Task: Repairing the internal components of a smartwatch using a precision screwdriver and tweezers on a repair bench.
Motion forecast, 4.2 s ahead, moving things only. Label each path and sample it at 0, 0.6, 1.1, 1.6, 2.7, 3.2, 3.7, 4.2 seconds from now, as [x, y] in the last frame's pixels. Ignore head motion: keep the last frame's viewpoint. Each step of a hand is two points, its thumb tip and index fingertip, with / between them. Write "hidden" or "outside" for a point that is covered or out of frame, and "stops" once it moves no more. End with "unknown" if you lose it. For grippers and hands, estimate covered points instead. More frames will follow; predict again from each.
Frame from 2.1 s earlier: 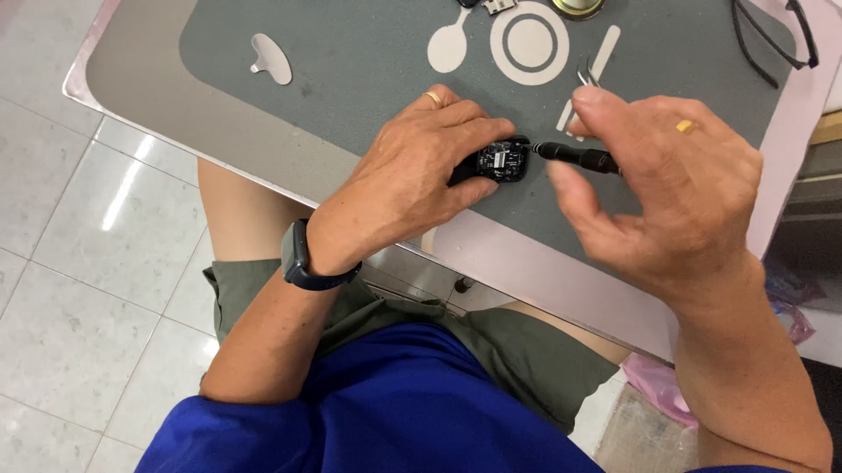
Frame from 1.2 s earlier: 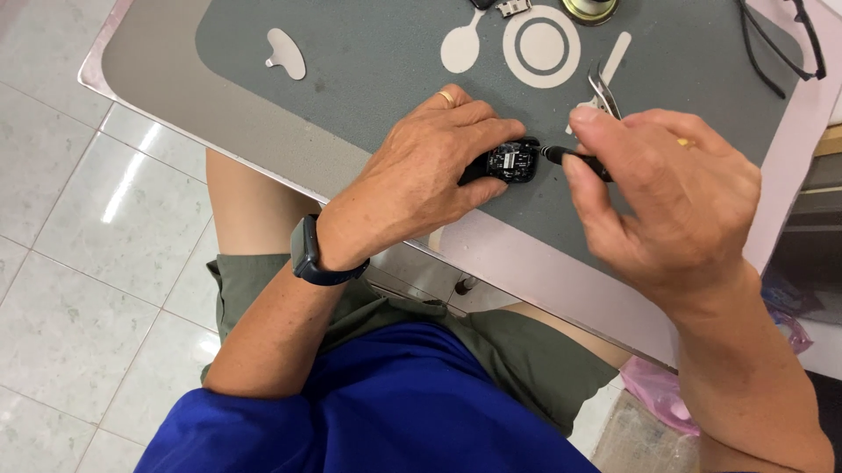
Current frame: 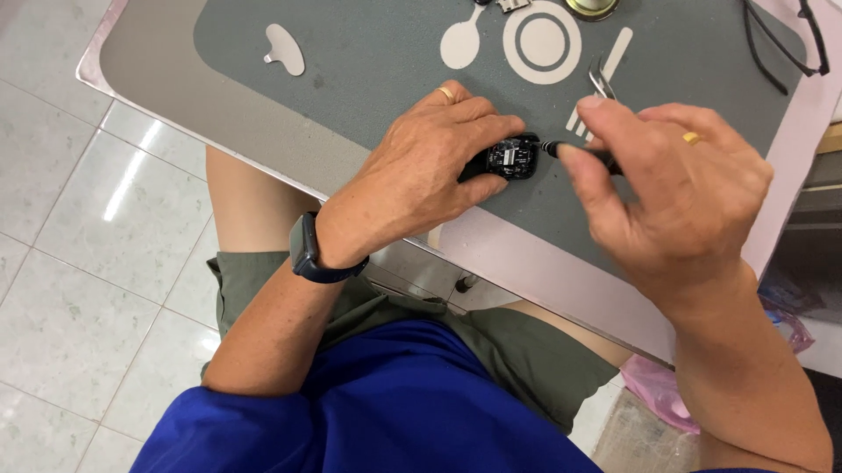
black precision screwdriver: [592, 158] [594, 159] [600, 155] [591, 161] [612, 155] [604, 156] [609, 155] [594, 160]
right hand: [572, 140]/[593, 109] [588, 147]/[584, 112] [593, 127]/[607, 99] [583, 147]/[578, 130] [576, 135]/[614, 98] [605, 140]/[597, 108] [591, 125]/[616, 102] [593, 142]/[580, 126]

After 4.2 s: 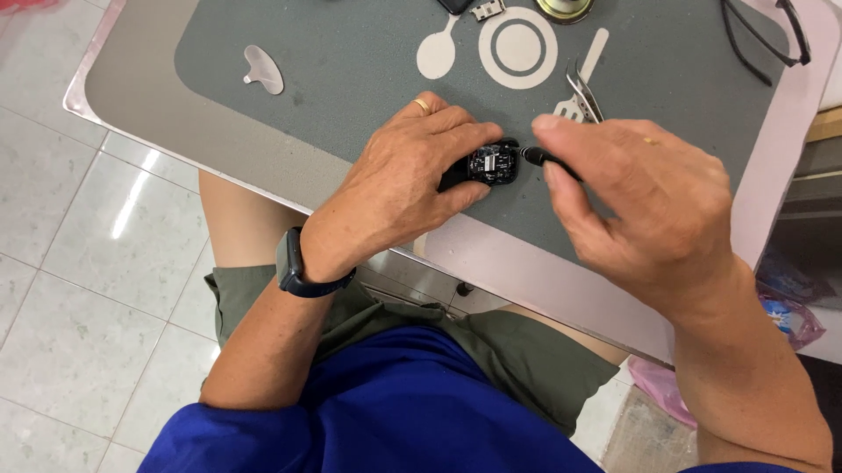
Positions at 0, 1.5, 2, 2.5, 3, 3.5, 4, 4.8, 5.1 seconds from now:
black precision screwdriver: [566, 164] [570, 161] [583, 153] [576, 158] [576, 160] [576, 158] [546, 156] [579, 159] [576, 160]
right hand: [565, 146]/[548, 131] [560, 144]/[553, 122] [570, 129]/[579, 107] [569, 137]/[559, 115] [557, 133]/[565, 119] [559, 140]/[559, 118] [574, 139]/[547, 132] [566, 131]/[565, 116] [570, 139]/[557, 115]

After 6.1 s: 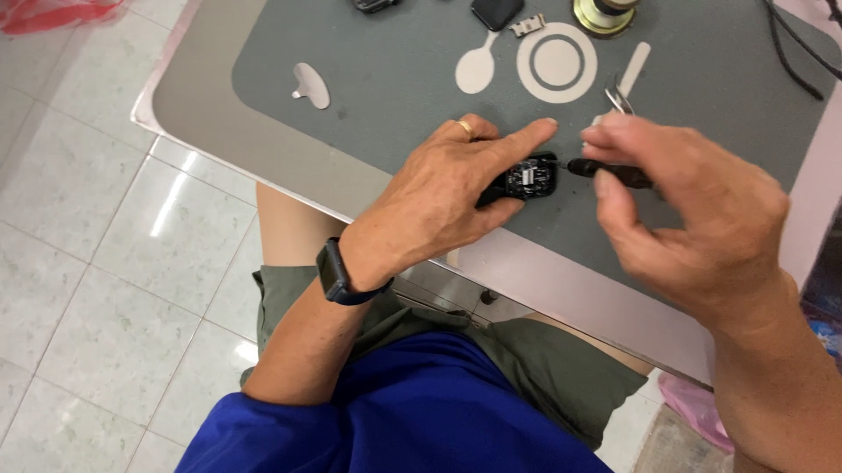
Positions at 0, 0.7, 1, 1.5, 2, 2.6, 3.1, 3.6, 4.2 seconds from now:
black precision screwdriver: [614, 172] [618, 171] [617, 174] [569, 172] [618, 180] [616, 177] [614, 178] [621, 177] [614, 179]
right hand: [617, 154]/[609, 130] [613, 148]/[621, 114] [622, 155]/[613, 117] [591, 163]/[579, 153] [594, 151]/[614, 131] [616, 160]/[612, 127] [623, 165]/[623, 120] [604, 142]/[628, 127] [597, 151]/[611, 129]

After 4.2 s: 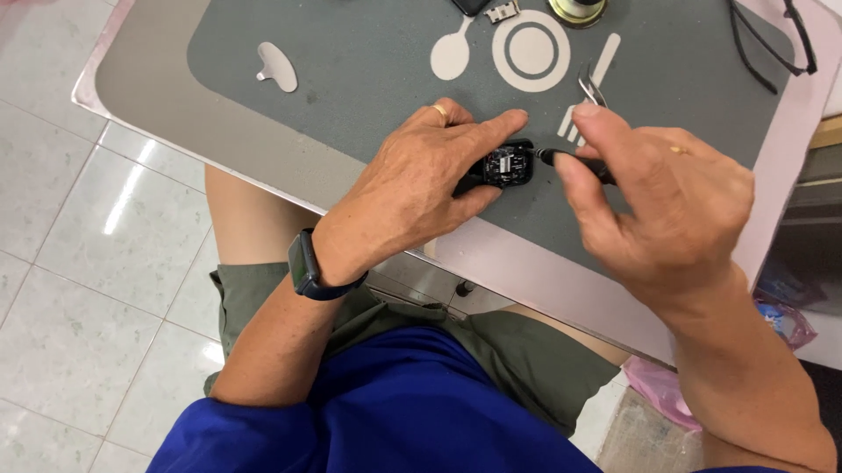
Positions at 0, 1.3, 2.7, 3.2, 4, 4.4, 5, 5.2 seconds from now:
right hand: [574, 137]/[589, 115] [587, 137]/[590, 125] [597, 160]/[583, 124] [578, 146]/[586, 145] [592, 134]/[612, 88] [600, 147]/[614, 85] [577, 133]/[613, 97] [592, 146]/[593, 103]

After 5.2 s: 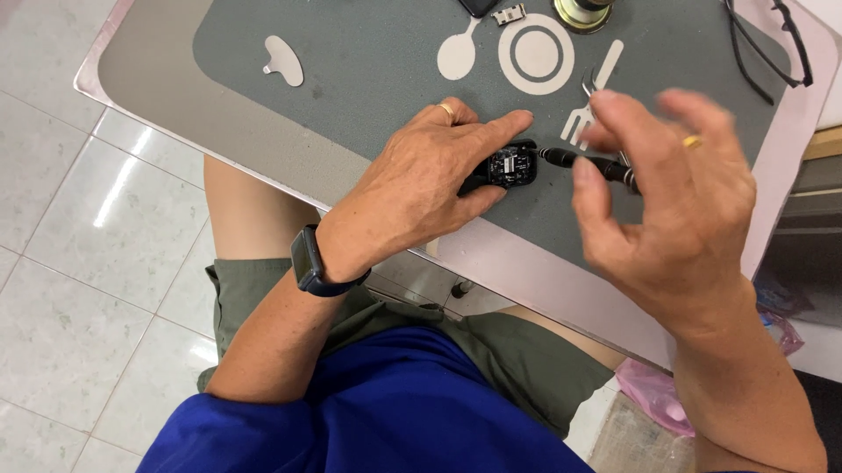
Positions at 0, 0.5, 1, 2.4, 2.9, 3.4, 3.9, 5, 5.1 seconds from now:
right hand: [598, 149]/[601, 106] [578, 141]/[609, 109] [575, 158]/[574, 132] [596, 139]/[594, 111] [583, 136]/[599, 117] [553, 157]/[605, 102] [595, 158]/[587, 121] [586, 155]/[580, 122] [578, 135]/[591, 119]

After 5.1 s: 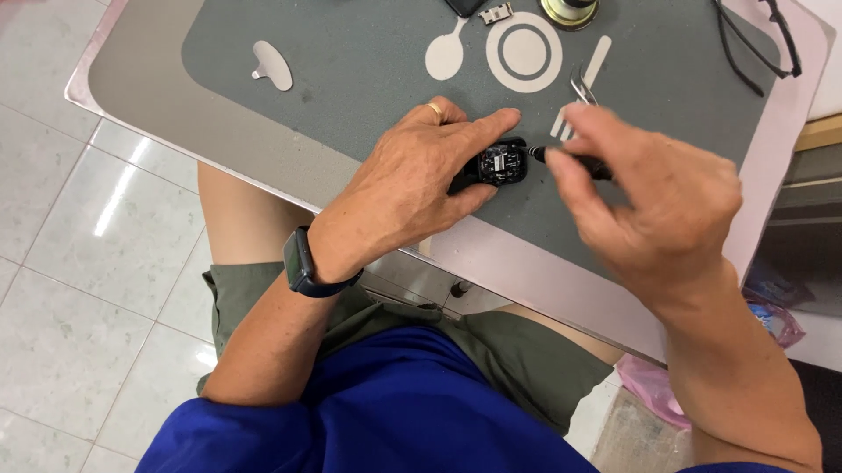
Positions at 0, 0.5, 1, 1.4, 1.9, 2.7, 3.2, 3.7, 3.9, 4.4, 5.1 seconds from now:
right hand: [563, 131]/[574, 115] [584, 135]/[594, 90] [568, 138]/[570, 117] [559, 132]/[588, 108] [572, 131]/[595, 106] [564, 148]/[579, 126] [580, 154]/[583, 99] [572, 137]/[582, 107] [575, 147]/[588, 94] [567, 145]/[562, 123] [573, 156]/[573, 107]

